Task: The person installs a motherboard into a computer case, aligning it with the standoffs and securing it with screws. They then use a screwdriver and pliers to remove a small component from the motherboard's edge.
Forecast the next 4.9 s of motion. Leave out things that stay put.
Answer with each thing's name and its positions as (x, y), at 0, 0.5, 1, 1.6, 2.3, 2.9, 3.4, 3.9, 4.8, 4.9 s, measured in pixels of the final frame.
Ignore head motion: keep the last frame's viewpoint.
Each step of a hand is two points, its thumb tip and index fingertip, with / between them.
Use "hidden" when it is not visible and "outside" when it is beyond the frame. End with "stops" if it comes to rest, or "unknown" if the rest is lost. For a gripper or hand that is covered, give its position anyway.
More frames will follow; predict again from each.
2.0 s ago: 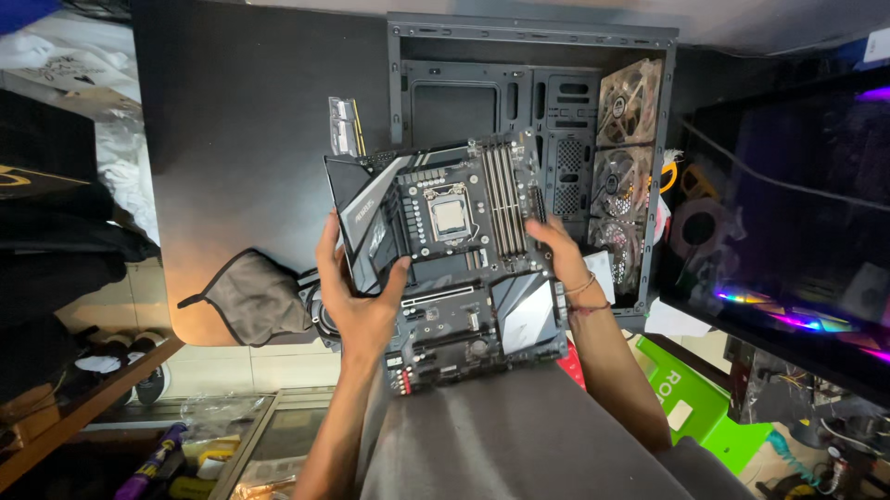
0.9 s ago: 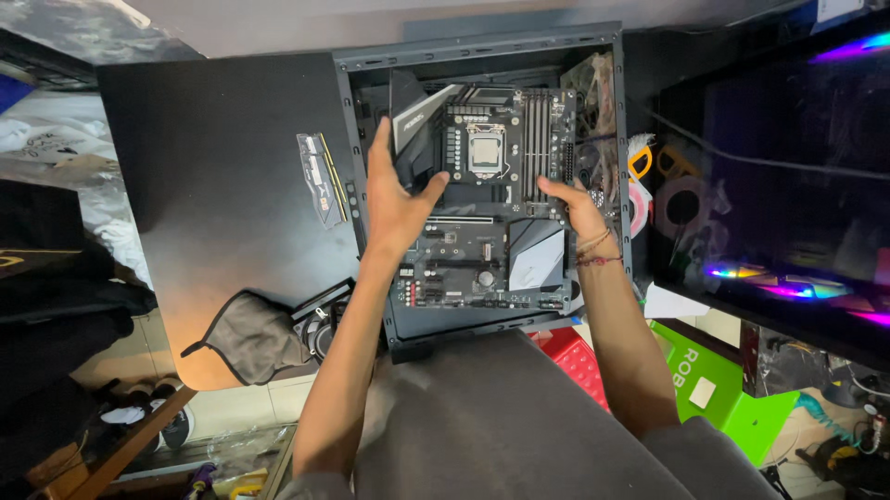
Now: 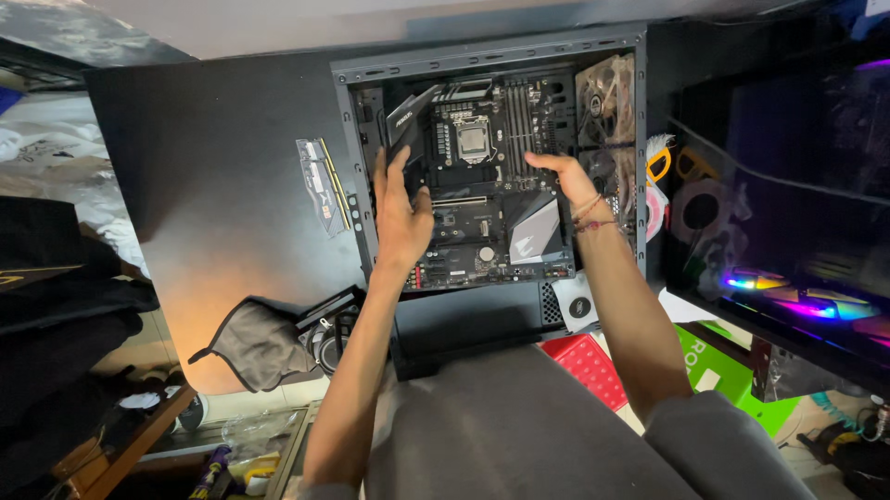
black AORUS motherboard: (477, 187) (465, 177) (459, 177) (454, 175) (449, 176) (446, 177) (445, 172) stops
left hand: (422, 191)/(407, 145) (419, 178)/(404, 133) (423, 184)/(409, 148) (427, 182)/(408, 151) (450, 211)/(423, 182) (456, 238)/(444, 216) (442, 222)/(440, 186) (431, 219)/(432, 188) (426, 204)/(426, 185) (428, 205)/(428, 185)
right hand: (537, 149)/(536, 146) (509, 148)/(506, 152) (508, 154)/(504, 155) (505, 161)/(498, 162) (502, 165)/(492, 166) (495, 169)/(491, 174) (481, 169)/(497, 158) (461, 167)/(494, 151) (476, 158)/(509, 153) (481, 153)/(509, 164)

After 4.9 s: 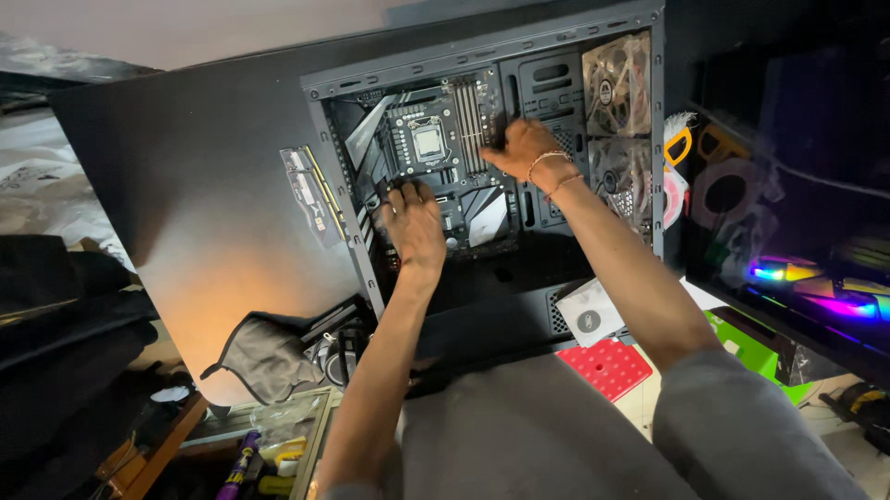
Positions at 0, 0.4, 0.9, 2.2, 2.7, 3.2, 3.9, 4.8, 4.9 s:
left hand: (424, 215)/(422, 194) (422, 211)/(422, 196) (431, 215)/(425, 204) (398, 171)/(381, 144) (454, 218)/(459, 189) (428, 188)/(438, 174) (420, 194)/(432, 175) stops
right hand: (478, 153)/(509, 160) (487, 144)/(499, 138) (487, 143)/(500, 134) (501, 172)/(499, 162) (532, 190)/(517, 183) (535, 189)/(516, 180) (543, 194)/(511, 194) (520, 183)/(507, 183) (518, 181)/(506, 182)

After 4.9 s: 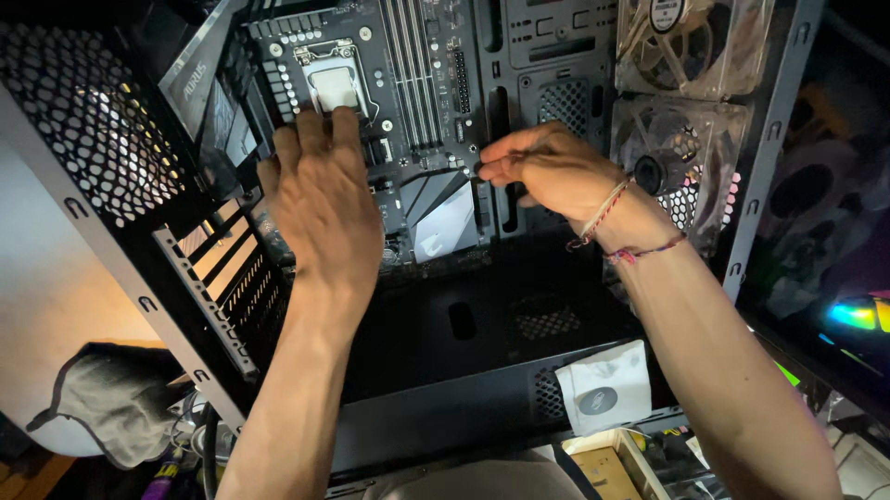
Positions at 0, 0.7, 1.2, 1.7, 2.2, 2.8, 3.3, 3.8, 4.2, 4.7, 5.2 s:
left hand: (328, 177)/(340, 139) (342, 156)/(239, 66) (285, 158)/(264, 51) (279, 124)/(272, 63) (256, 121)/(266, 52) (278, 141)/(250, 36) (301, 155)/(246, 28) (283, 144)/(248, 32) (300, 57)/(267, 24) (290, 196)/(303, 154) (248, 169)/(255, 67)
right hand: (500, 158)/(479, 156) (477, 170)/(482, 166) (480, 171)/(488, 164) (484, 167)/(484, 167) (482, 167)/(483, 166) (492, 163)/(490, 163) (487, 161)/(487, 157) (489, 164)/(488, 158) (491, 167)/(484, 162) (499, 177)/(491, 187) (478, 220)/(501, 225)

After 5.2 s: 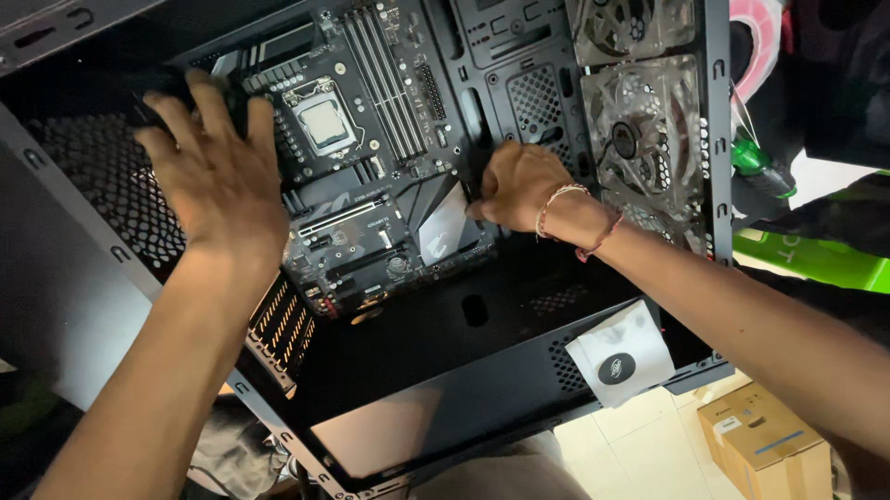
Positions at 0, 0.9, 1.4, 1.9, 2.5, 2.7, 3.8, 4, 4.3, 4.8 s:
left hand: (252, 208)/(243, 118) (249, 182)/(243, 107) (242, 182)/(239, 120) (246, 181)/(242, 92) (240, 187)/(238, 112) (231, 183)/(236, 105) (233, 179)/(239, 113) (235, 193)/(235, 113) (241, 195)/(235, 114) (244, 187)/(236, 114)

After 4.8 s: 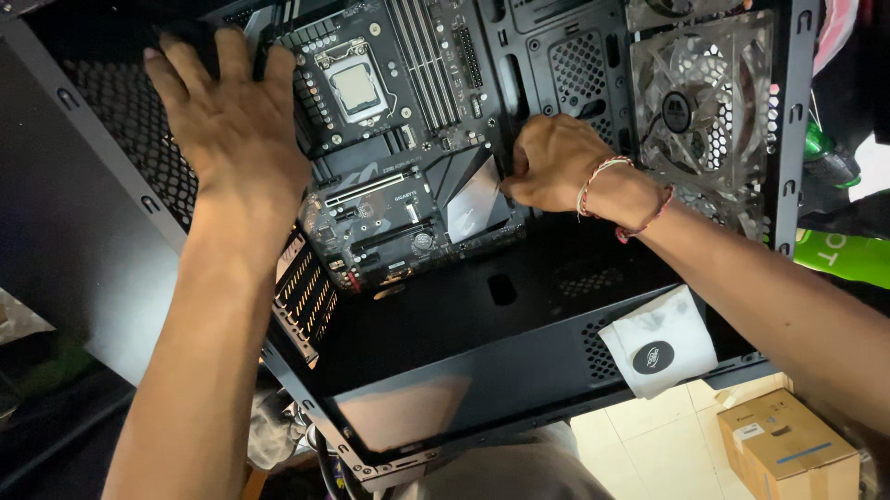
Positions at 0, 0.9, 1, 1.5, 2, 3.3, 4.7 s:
left hand: (277, 152)/(271, 76) (272, 154)/(273, 78) (262, 156)/(271, 76) (263, 156)/(269, 77) (273, 155)/(270, 76) (292, 158)/(276, 70) (292, 177)/(273, 63)
right hand: (515, 187)/(527, 192) (484, 177)/(538, 195) (506, 182)/(530, 194) (510, 184)/(533, 194) (509, 186)/(528, 192) (540, 147)/(504, 122) (554, 222)/(563, 220)

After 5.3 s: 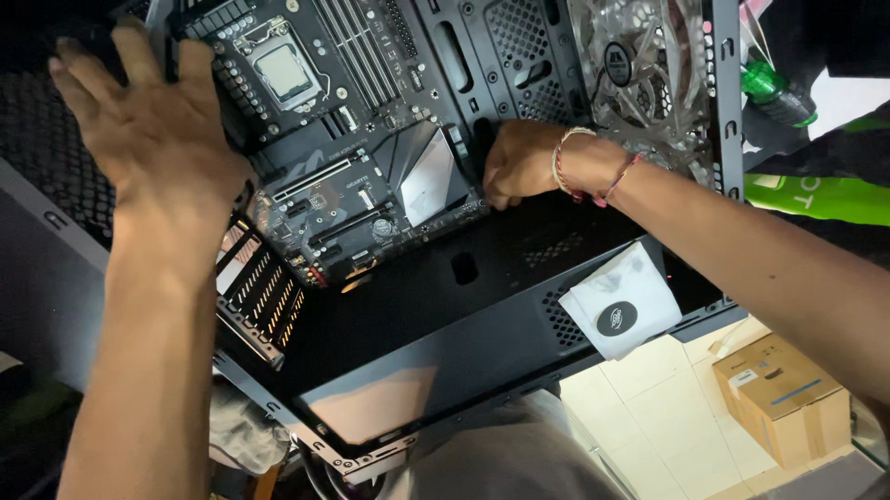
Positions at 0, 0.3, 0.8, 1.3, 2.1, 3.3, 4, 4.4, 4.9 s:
left hand: (221, 158)/(184, 62) (250, 164)/(181, 60) (204, 153)/(181, 68) (482, 212)/(476, 197) (489, 217)/(479, 207) (219, 170)/(175, 38) (212, 150)/(201, 47) (230, 167)/(194, 51) (218, 215)/(196, 57)
right hand: (493, 195)/(488, 207) (493, 205)/(495, 201) (501, 183)/(489, 190) (490, 207)/(480, 200) (503, 208)/(485, 208) (464, 197)/(486, 176) (478, 186)/(490, 163) (494, 184)/(503, 182) (505, 195)/(546, 206)

